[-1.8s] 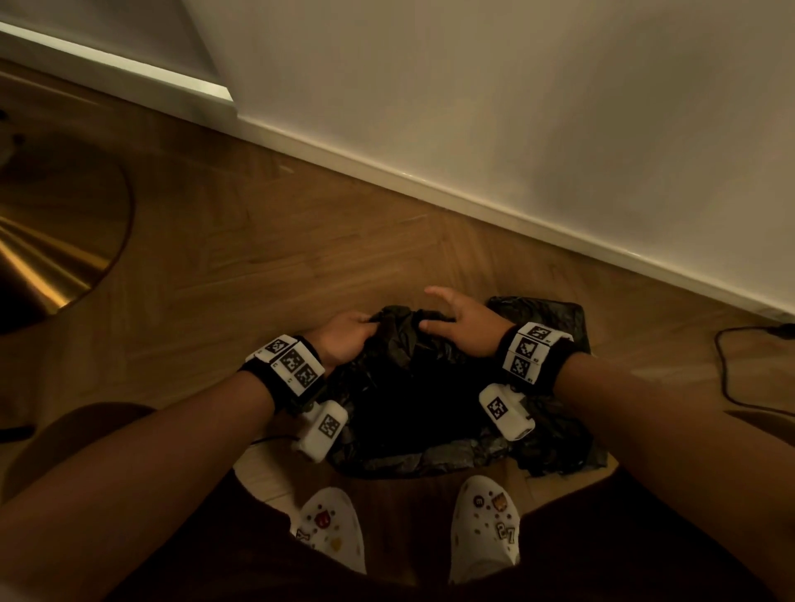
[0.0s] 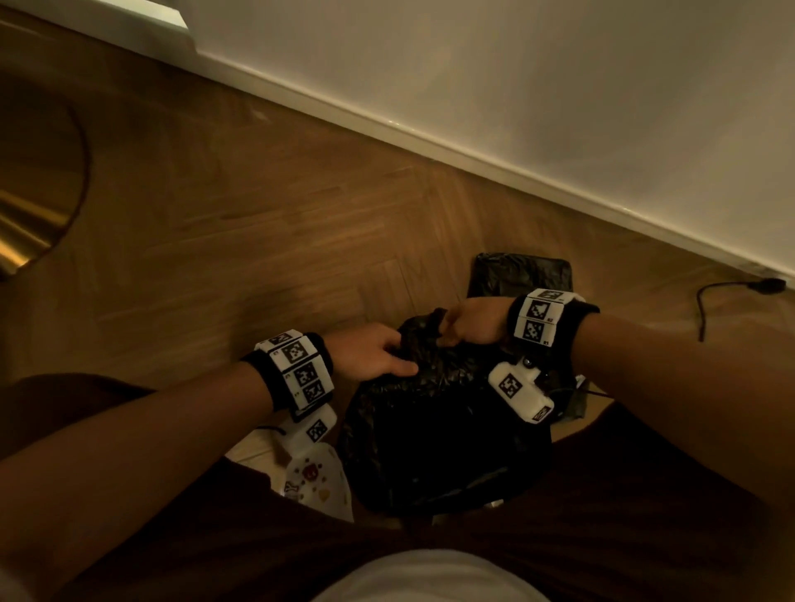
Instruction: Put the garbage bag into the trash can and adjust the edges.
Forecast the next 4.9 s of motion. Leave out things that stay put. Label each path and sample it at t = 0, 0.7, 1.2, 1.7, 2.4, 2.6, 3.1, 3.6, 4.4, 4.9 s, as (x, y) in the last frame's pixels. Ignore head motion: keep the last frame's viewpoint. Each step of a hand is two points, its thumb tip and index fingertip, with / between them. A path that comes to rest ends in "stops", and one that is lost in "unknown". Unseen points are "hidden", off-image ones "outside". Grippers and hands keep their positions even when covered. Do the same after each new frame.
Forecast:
black garbage bag: (441, 420) (439, 436) (441, 443) (445, 445) stops
left hand: (418, 361)/(409, 368) (403, 389)/(419, 372) (387, 382)/(390, 398) (406, 385)/(427, 383) (406, 375)/(409, 380) (398, 412)/(423, 393) (424, 389)/(407, 397) (408, 387)/(421, 364) (419, 383)/(418, 378) (416, 413)/(425, 392)
right hand: (443, 340)/(443, 339) (428, 375)/(426, 368) (427, 360)/(450, 358) (457, 378)/(444, 363) (441, 386)/(437, 375) (447, 367)/(437, 358) (433, 364)/(442, 353) (444, 395)/(439, 389) (453, 407)/(433, 375) (440, 403)/(429, 389)

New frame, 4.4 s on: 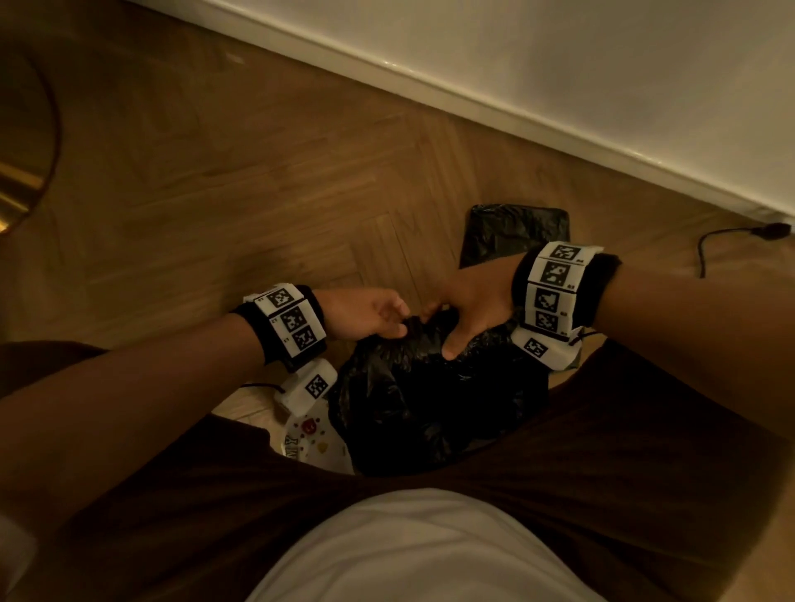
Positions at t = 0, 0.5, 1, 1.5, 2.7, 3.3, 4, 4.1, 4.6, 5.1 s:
black garbage bag: (437, 392) (436, 396) (437, 395) (404, 319) (392, 223) (391, 240) (384, 223) (382, 222) (398, 224) (408, 230)
left hand: (410, 333)/(410, 330) (407, 362)/(417, 342) (403, 351)/(394, 342) (357, 279)/(374, 243) (305, 206)/(316, 208) (338, 238)/(336, 237) (345, 244)/(348, 223) (349, 234)/(338, 181) (351, 221)/(367, 193) (395, 163)/(411, 138)
right hand: (443, 355)/(424, 325) (431, 351)/(421, 340) (422, 331)/(434, 326) (448, 278)/(428, 252) (444, 192)/(428, 171) (392, 151)/(386, 164) (378, 219)/(386, 236) (391, 221)/(398, 240) (416, 232)/(414, 247) (480, 164)/(464, 161)

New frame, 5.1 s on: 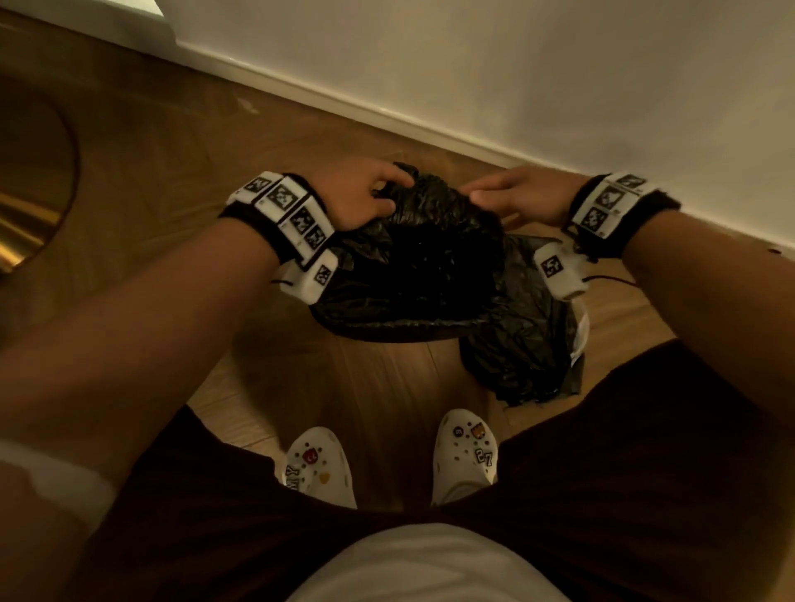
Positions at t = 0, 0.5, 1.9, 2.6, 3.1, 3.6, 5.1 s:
black garbage bag: (407, 261) (403, 292) (430, 408) (388, 265) (392, 246) (394, 238) (222, 101)
left hand: (394, 200)/(408, 176) (397, 231)/(393, 228) (392, 343)/(402, 338) (327, 227)/(314, 201) (316, 237)/(314, 216) (312, 257)/(316, 244) (117, 98)/(127, 99)
right hand: (474, 199)/(459, 196) (436, 235)/(440, 244) (475, 363)/(438, 322) (463, 235)/(443, 212) (484, 209)/(495, 201) (474, 266)/(479, 265) (318, 104)/(325, 87)

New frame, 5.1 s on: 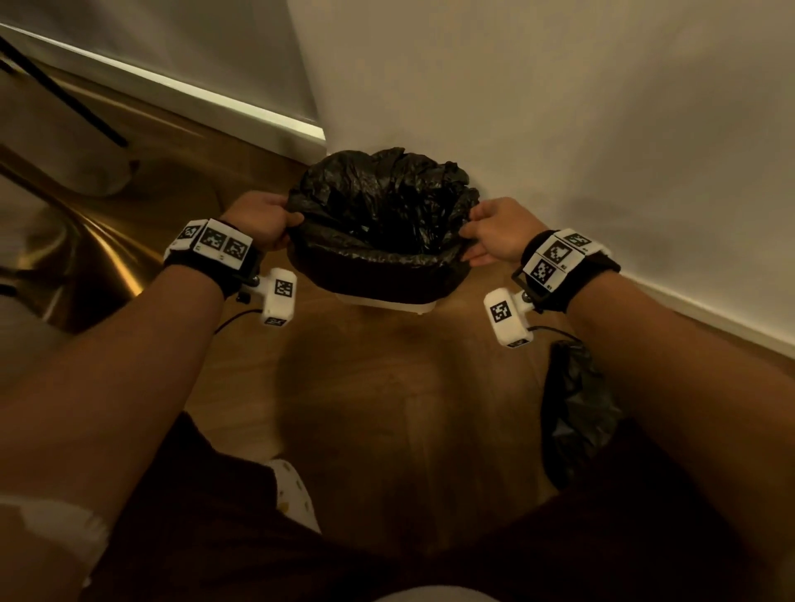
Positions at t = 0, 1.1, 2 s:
black garbage bag: (383, 223) (265, 165) (250, 159)
small white trash can: (385, 304) (267, 236) (277, 228)
left hand: (305, 215)/(310, 216) (194, 159)/(207, 158) (178, 159)/(172, 144)
right hand: (463, 233)/(464, 217) (329, 180)/(337, 181) (299, 177)/(317, 169)

